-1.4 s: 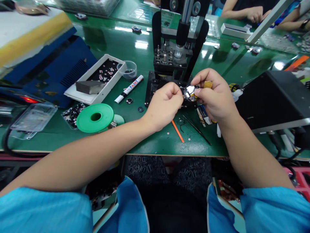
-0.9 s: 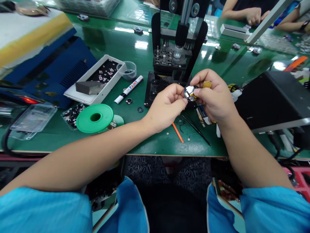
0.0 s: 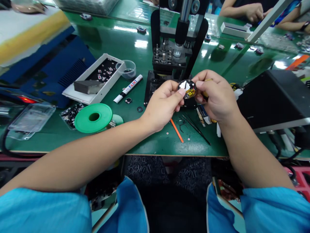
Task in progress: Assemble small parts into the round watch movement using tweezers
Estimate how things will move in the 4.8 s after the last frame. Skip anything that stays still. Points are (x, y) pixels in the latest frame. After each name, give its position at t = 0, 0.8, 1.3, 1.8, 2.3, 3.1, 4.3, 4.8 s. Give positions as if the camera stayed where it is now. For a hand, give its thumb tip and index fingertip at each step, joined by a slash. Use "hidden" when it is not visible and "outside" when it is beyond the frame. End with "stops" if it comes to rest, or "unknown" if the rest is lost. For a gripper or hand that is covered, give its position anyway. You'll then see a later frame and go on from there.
brass-colored tweezers: (205, 94) (206, 96) (205, 95) (204, 88) (203, 90) (203, 90) (206, 88) (206, 87)
left hand: (184, 90)/(180, 94) (186, 89)/(180, 93) (184, 87)/(180, 93) (182, 84)/(179, 92) (180, 84)/(178, 92) (182, 84)/(179, 92) (185, 84)/(180, 93) (184, 82)/(177, 92)
right hand: (193, 83)/(195, 85) (189, 85)/(195, 87) (186, 86)/(193, 88) (183, 97)/(191, 90) (182, 97)/(189, 93) (182, 95)/(189, 93) (185, 88)/(192, 96) (185, 89)/(192, 92)

